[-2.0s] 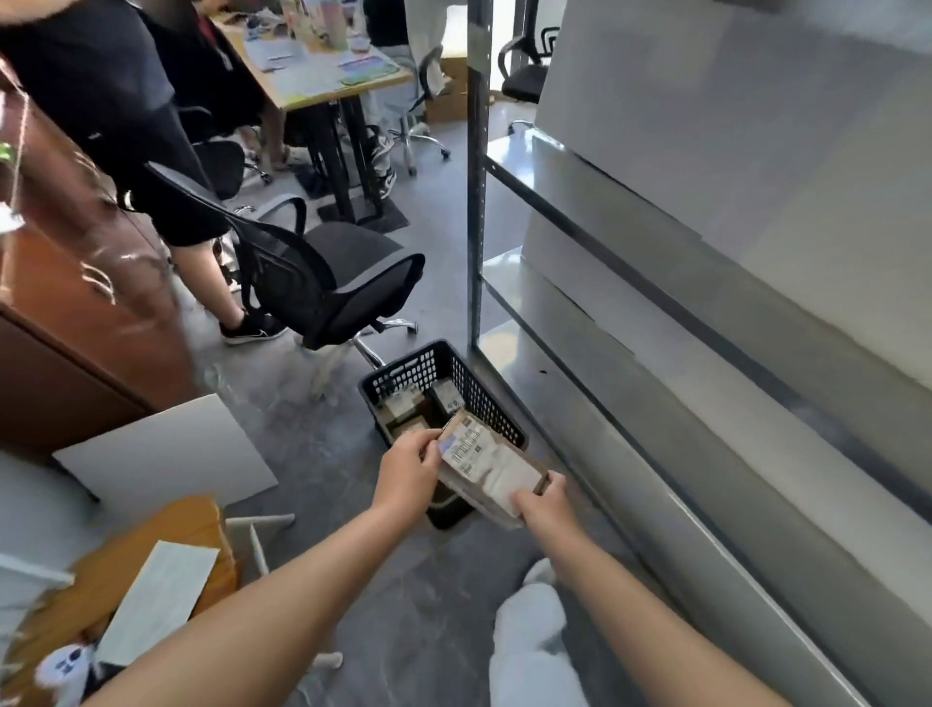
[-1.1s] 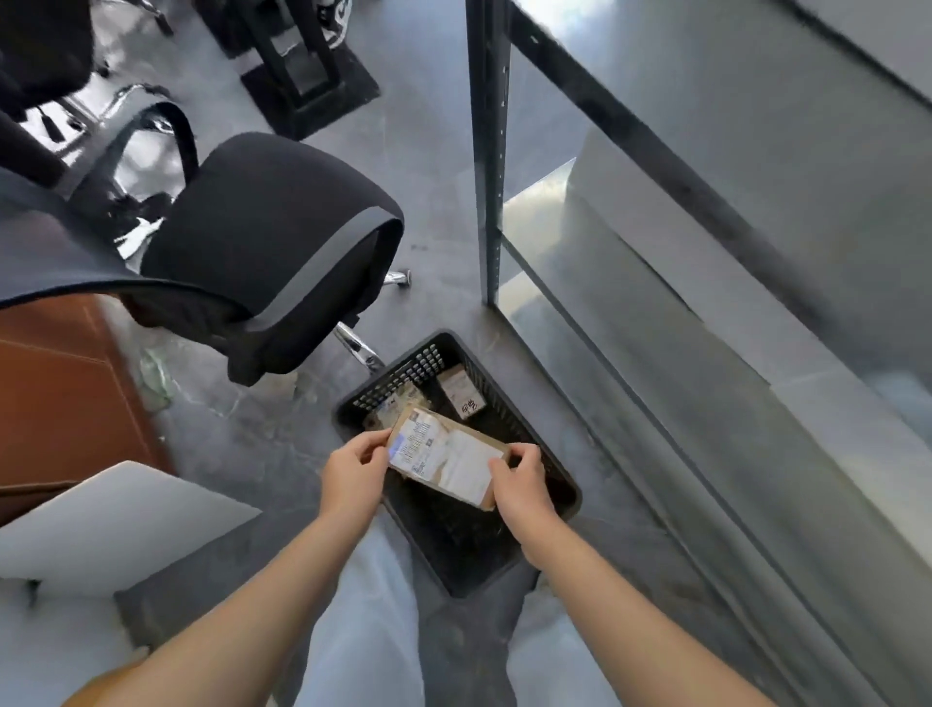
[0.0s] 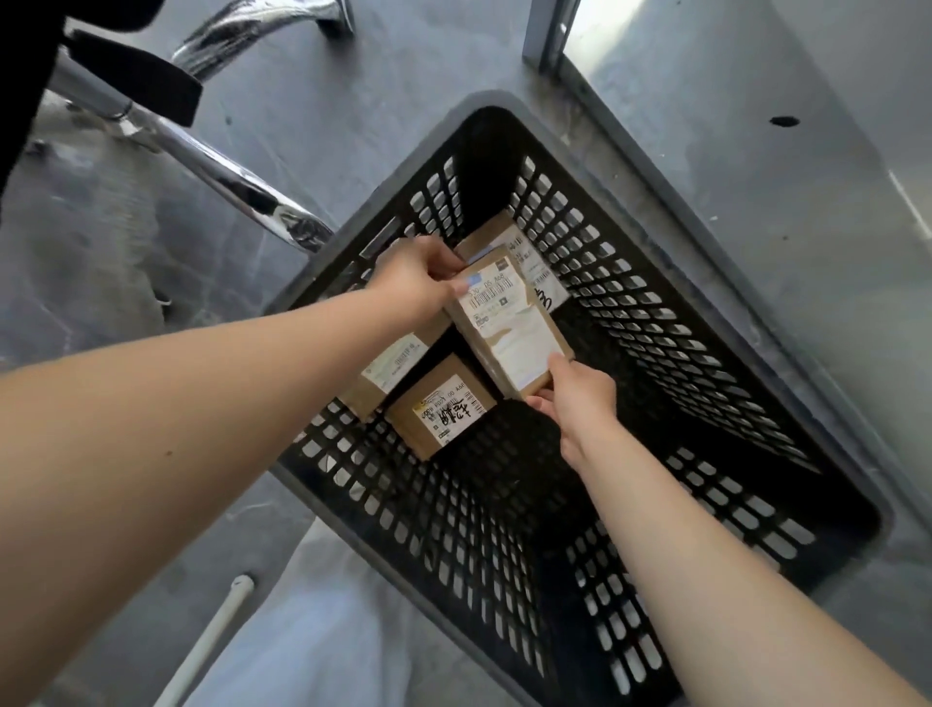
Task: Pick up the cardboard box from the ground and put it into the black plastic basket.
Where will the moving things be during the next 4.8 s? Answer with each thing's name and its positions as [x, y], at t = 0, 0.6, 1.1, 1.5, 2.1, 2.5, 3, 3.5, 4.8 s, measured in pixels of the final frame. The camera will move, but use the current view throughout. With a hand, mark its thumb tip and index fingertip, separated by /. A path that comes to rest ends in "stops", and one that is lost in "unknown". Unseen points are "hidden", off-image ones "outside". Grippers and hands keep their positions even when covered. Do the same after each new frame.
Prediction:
small flat cardboard box with white labels: [508, 322] [529, 328] [617, 400] [577, 348] [564, 362] stops
left hand: [471, 282]/[463, 268] [479, 292]/[467, 301] [484, 318]/[476, 300] [534, 325]/[518, 333] [670, 74]/outside unknown
right hand: [555, 358]/[544, 359] [563, 359]/[591, 339] [632, 443]/[665, 428] [592, 377]/[600, 363] [623, 188]/[606, 167] unknown

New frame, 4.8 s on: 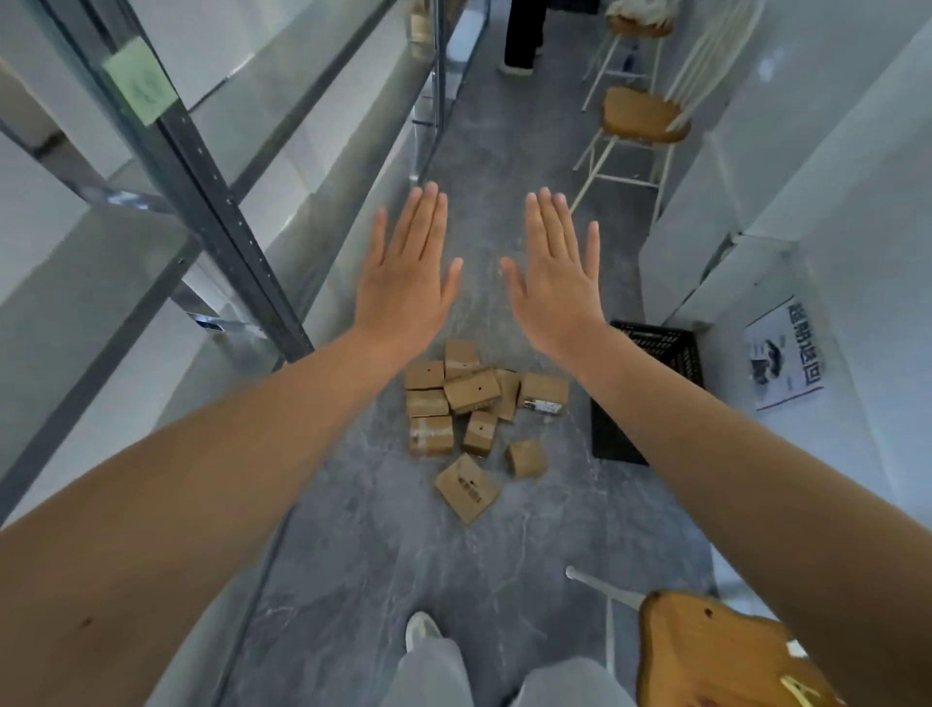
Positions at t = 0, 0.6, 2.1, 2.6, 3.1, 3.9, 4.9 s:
square cardboard box with black Chinese print: [466, 487] [466, 487] [456, 462] [407, 334] [244, 384] hidden outside
left hand: [456, 255]/[436, 193] [496, 315]/[479, 285] [428, 449]/[432, 451] [345, 354]/[362, 358] [125, 499]/[130, 468] unknown
right hand: [511, 253]/[541, 194] [535, 327]/[544, 298] [486, 442]/[484, 456] [449, 290]/[437, 303] [301, 296]/[278, 327] unknown

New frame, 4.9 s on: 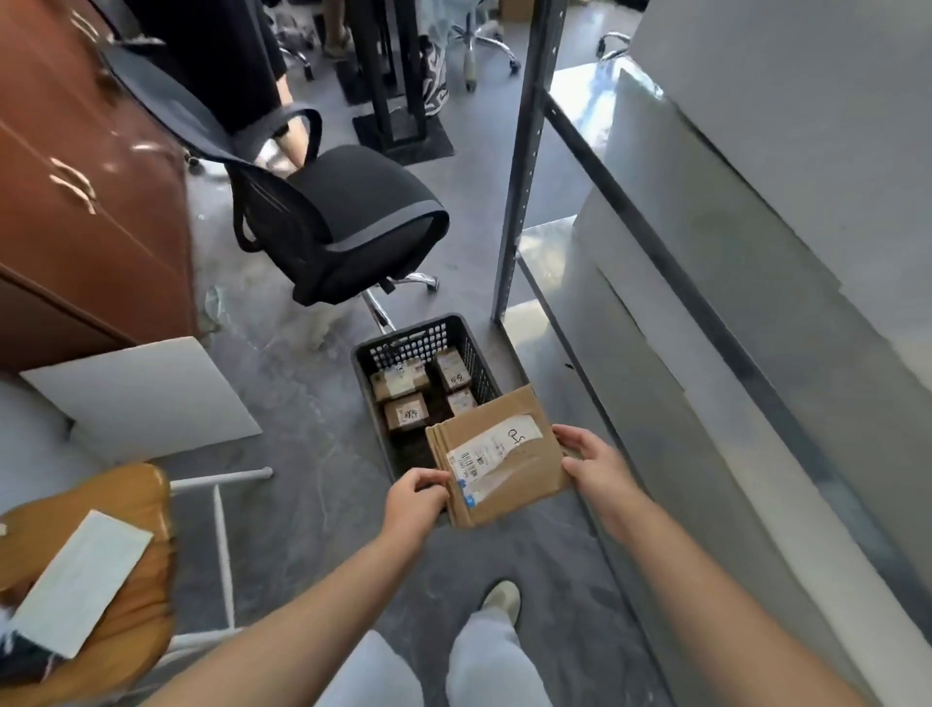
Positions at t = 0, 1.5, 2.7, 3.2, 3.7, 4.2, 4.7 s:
square cardboard box with black Chinese print: [499, 455] [423, 443] hidden hidden hidden hidden hidden
left hand: [440, 501]/[451, 485] [431, 458]/[439, 449] outside unknown
right hand: [572, 472]/[553, 437] [443, 449]/[449, 435] outside unknown

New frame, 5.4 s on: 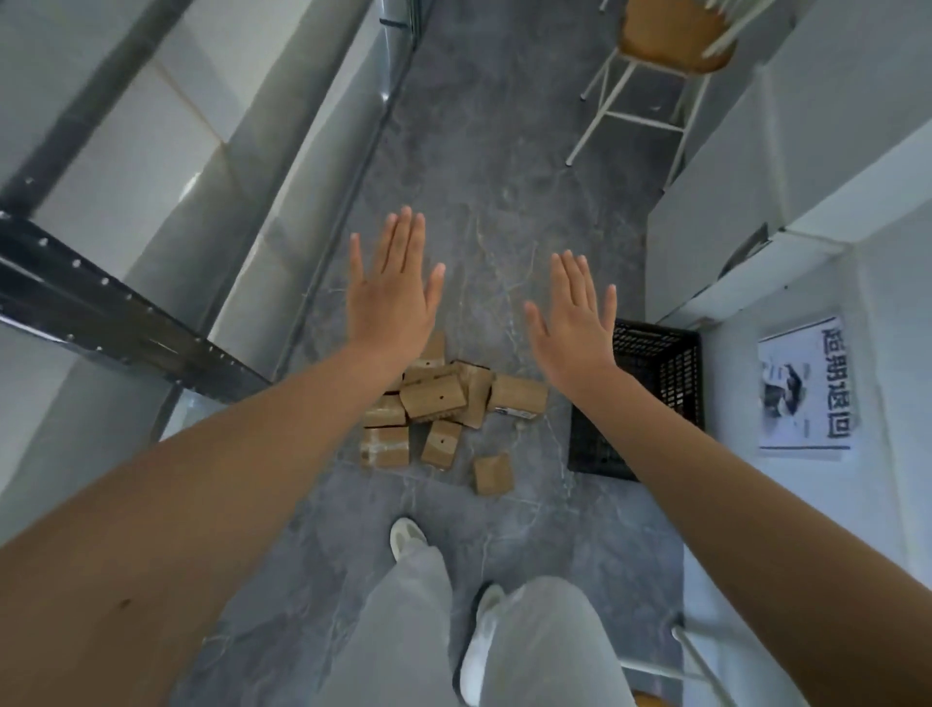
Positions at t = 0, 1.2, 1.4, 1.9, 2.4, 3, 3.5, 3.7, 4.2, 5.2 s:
small taped cardboard box with yellow-marked label: [441, 443] [440, 443] [440, 444] [416, 411] [263, 218] hidden hidden hidden hidden hidden
left hand: [436, 265]/[412, 216] [436, 464]/[427, 461] [440, 466]/[436, 465] [412, 430]/[409, 416] [230, 275]/[199, 231] unknown
right hand: [535, 299]/[562, 254] [455, 427]/[458, 422] [443, 424]/[448, 419] [426, 382]/[432, 396] [316, 118]/[320, 190] unknown

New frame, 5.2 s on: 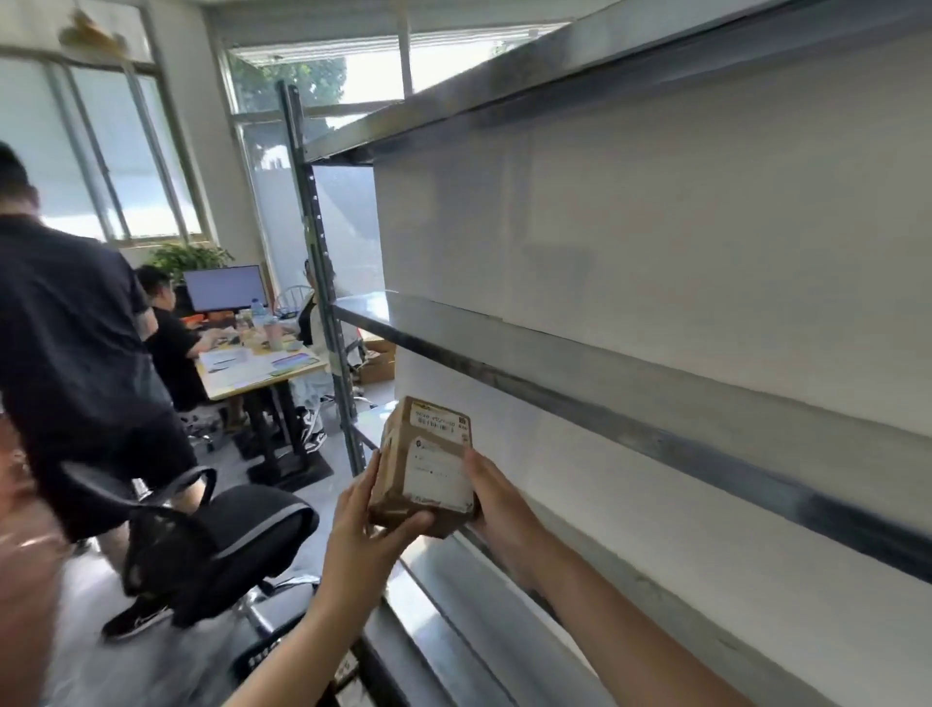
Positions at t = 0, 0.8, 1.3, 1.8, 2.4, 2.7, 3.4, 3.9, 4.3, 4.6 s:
small taped cardboard box with yellow-marked label: [424, 466] [197, 477] [201, 500] [278, 493] [325, 615] [335, 689] outside outside outside [319, 640]
left hand: [434, 524]/[387, 454] [210, 500]/[219, 486] [207, 526]/[215, 518] [269, 525]/[272, 519] [307, 626]/[308, 616] [318, 687]/[325, 675] outside outside outside [296, 610]/[292, 609]
right hand: [466, 451]/[439, 455] [261, 454]/[262, 462] [265, 495]/[252, 491] [305, 498]/[304, 491] [347, 622]/[356, 607] [349, 695]/[358, 673] outside outside outside/[366, 692] [309, 593]/[320, 570]

